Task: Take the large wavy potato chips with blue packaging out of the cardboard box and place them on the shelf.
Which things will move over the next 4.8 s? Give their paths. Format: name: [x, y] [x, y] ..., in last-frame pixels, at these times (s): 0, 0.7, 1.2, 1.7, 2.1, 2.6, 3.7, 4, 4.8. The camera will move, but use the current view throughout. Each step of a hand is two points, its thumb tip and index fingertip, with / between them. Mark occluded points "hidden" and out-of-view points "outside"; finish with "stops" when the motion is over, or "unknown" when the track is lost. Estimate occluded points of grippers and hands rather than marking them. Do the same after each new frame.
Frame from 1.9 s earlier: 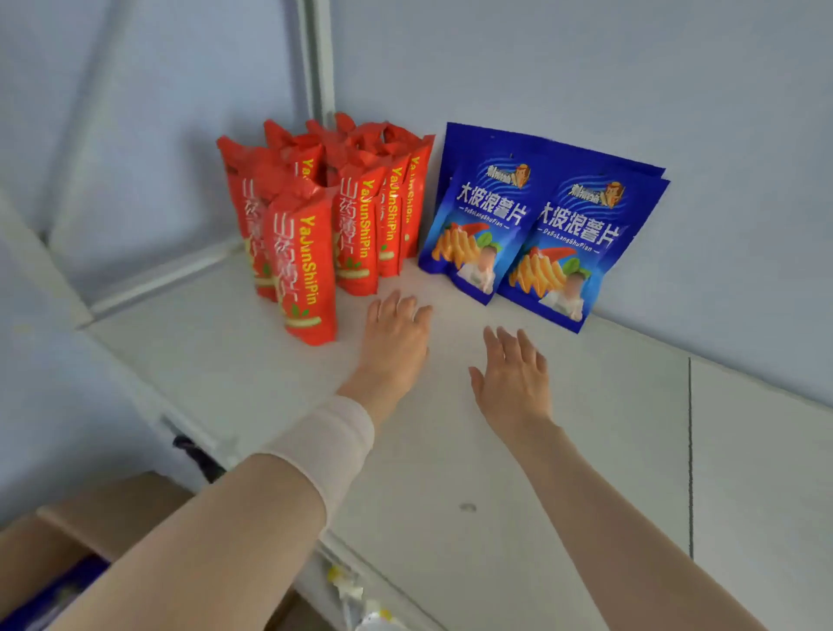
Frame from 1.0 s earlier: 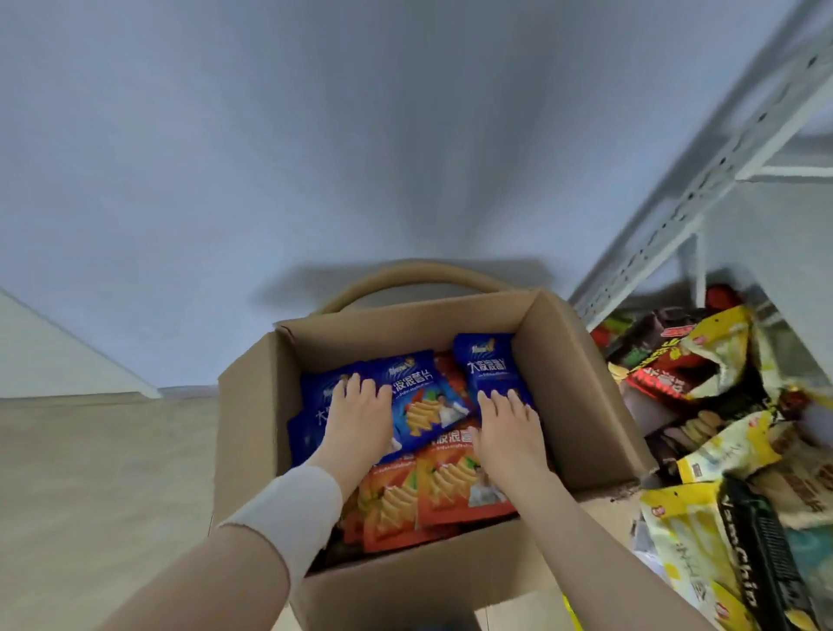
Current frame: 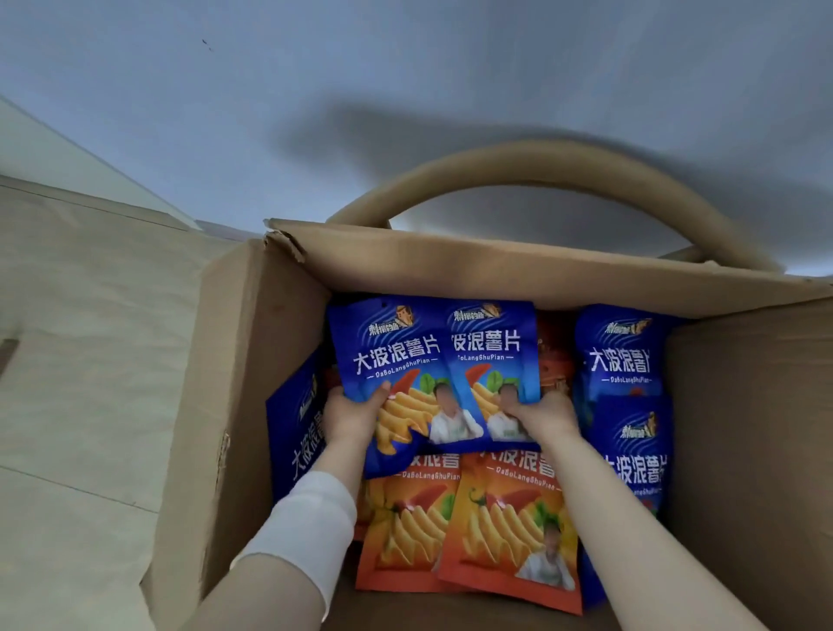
blue wavy chip bag: [397, 381] outside hidden hidden hidden hidden hidden hidden hidden
blue wavy chip bag: [492, 371] outside hidden hidden hidden hidden hidden hidden hidden
left hand: [386, 383]/[358, 390] [404, 523]/[383, 504] unknown
right hand: [503, 386]/[515, 394] outside unknown

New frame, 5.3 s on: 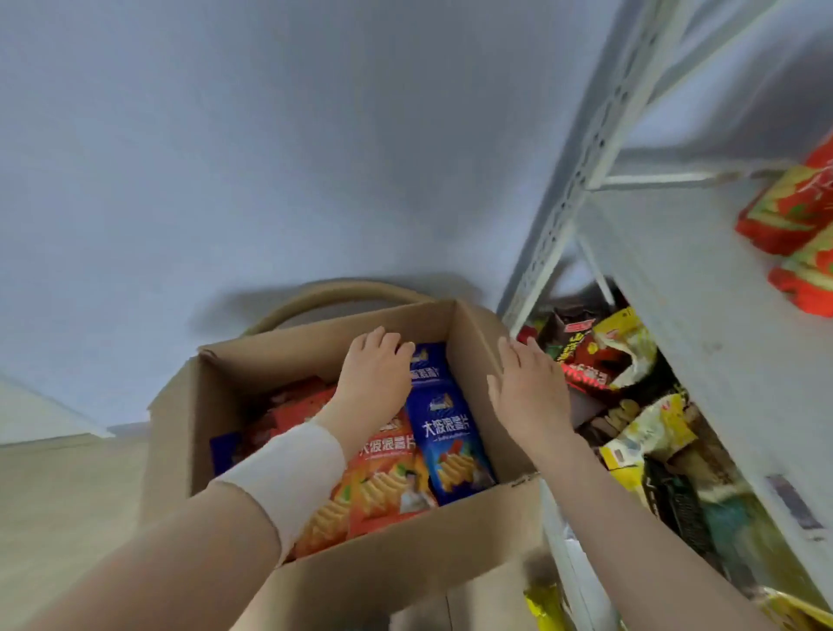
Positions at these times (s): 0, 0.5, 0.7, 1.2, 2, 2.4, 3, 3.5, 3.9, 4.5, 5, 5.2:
blue wavy chip bag: [427, 363] [427, 363] [427, 363] [418, 375] [354, 331] [363, 294] [754, 304] outside outside outside outside outside
blue wavy chip bag: [449, 440] [449, 440] [449, 440] [437, 447] [422, 427] [475, 386] outside outside outside outside outside outside
left hand: [412, 365]/[412, 333] [359, 447]/[345, 429] [393, 388]/[377, 391] [403, 370]/[392, 373] [325, 322]/[321, 322] [339, 274]/[328, 269] [774, 226]/[742, 205] outside outside outside outside outside
right hand: [489, 368]/[505, 328] [426, 451]/[451, 430] [437, 438]/[470, 422] [432, 458]/[459, 431] [427, 451]/[435, 441] [462, 418]/[480, 426] outside outside outside outside outside outside

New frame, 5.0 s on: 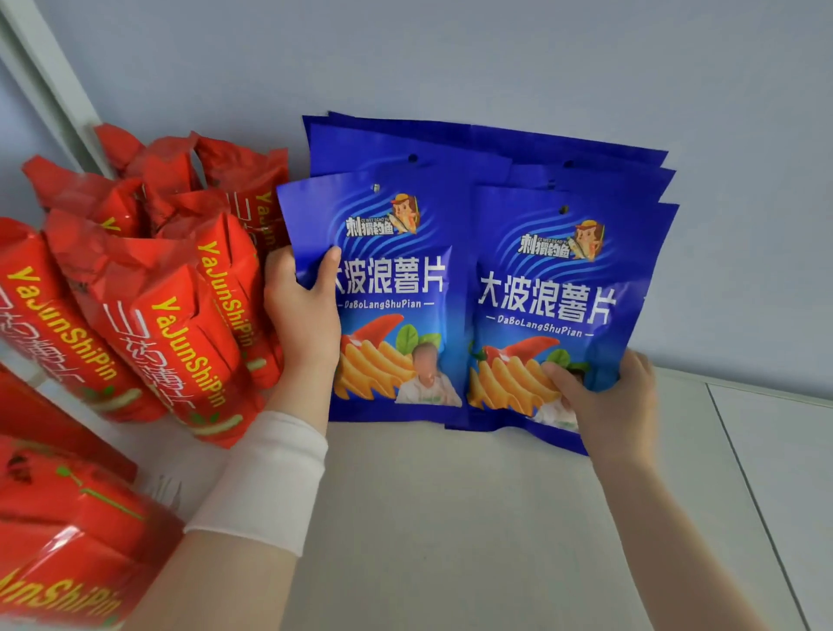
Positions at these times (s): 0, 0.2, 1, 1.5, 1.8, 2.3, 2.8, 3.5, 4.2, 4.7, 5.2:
blue wavy chip bag: [384, 297] [386, 306] [410, 329] [382, 347] stops
blue wavy chip bag: [553, 319] [551, 313] [542, 325] [552, 266] stops
left hand: [327, 250]/[311, 253] [335, 256]/[316, 255] [361, 275]/[357, 243] outside unknown
right hand: [546, 362]/[582, 346] [541, 361]/[586, 337] [529, 369]/[603, 326] outside/[400, 576] outside unknown

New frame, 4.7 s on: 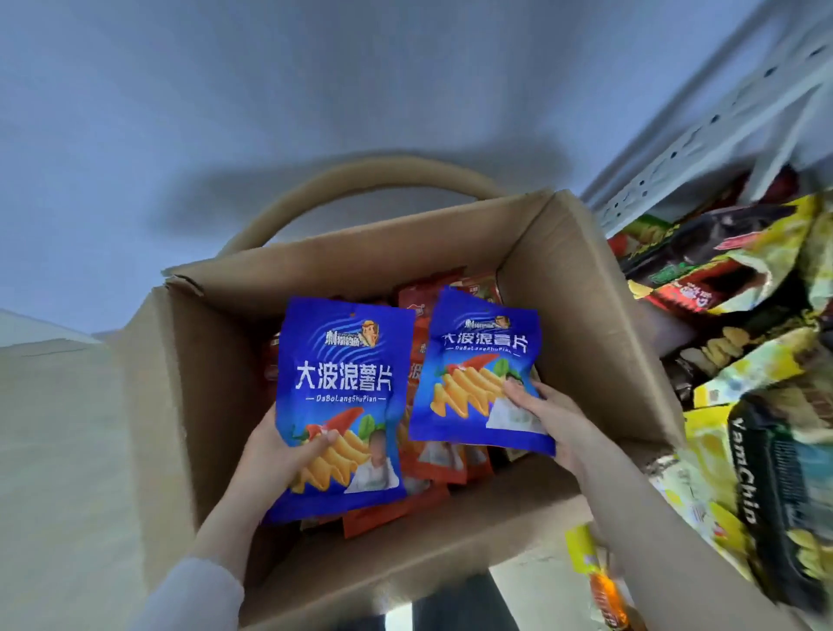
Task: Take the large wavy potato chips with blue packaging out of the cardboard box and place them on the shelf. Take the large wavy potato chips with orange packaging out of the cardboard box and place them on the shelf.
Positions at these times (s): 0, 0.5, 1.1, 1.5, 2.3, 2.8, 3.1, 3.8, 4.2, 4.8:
blue wavy chip bag: [341, 406] [622, 349] hidden outside outside outside outside stops
blue wavy chip bag: [482, 371] outside hidden hidden outside outside stops
orange wavy chip bag: [388, 510] [388, 510] [388, 510] [388, 510] [388, 510] [388, 510] [388, 510] [388, 510] [360, 433] [387, 429]
orange wavy chip bag: [436, 455] [436, 455] [436, 455] [436, 455] [436, 455] [436, 455] [436, 455] [436, 455] [425, 398] [468, 387]
left hand: [338, 429]/[315, 400] [547, 408]/[537, 361] unknown
right hand: [499, 383]/[497, 380] outside unknown

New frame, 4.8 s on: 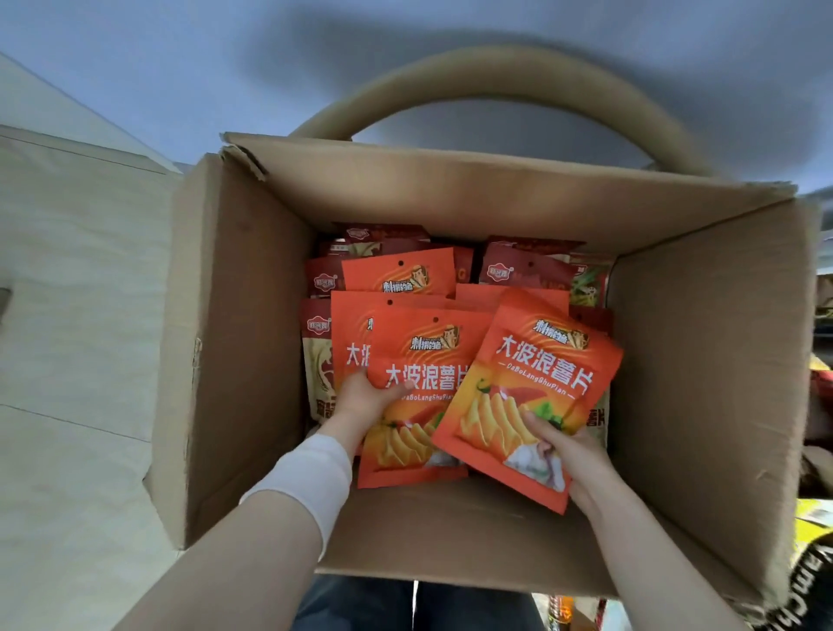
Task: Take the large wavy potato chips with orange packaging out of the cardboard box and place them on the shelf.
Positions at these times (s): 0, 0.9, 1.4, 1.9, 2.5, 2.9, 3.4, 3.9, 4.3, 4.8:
right hand: [518, 415]/[529, 409] outside unknown

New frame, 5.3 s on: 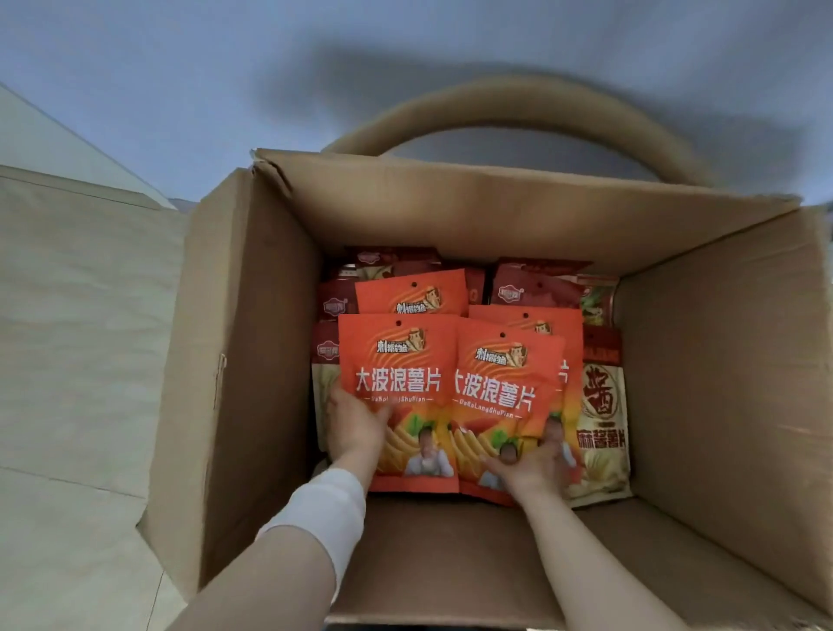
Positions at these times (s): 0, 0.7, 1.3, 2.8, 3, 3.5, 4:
orange wavy chip bag: [398, 401] [575, 318] hidden hidden hidden hidden hidden
orange wavy chip bag: [501, 406] outside hidden hidden hidden hidden hidden
left hand: [398, 396]/[347, 377] [520, 355]/[507, 320] unknown
right hand: [478, 455]/[542, 424] [751, 621]/outside unknown

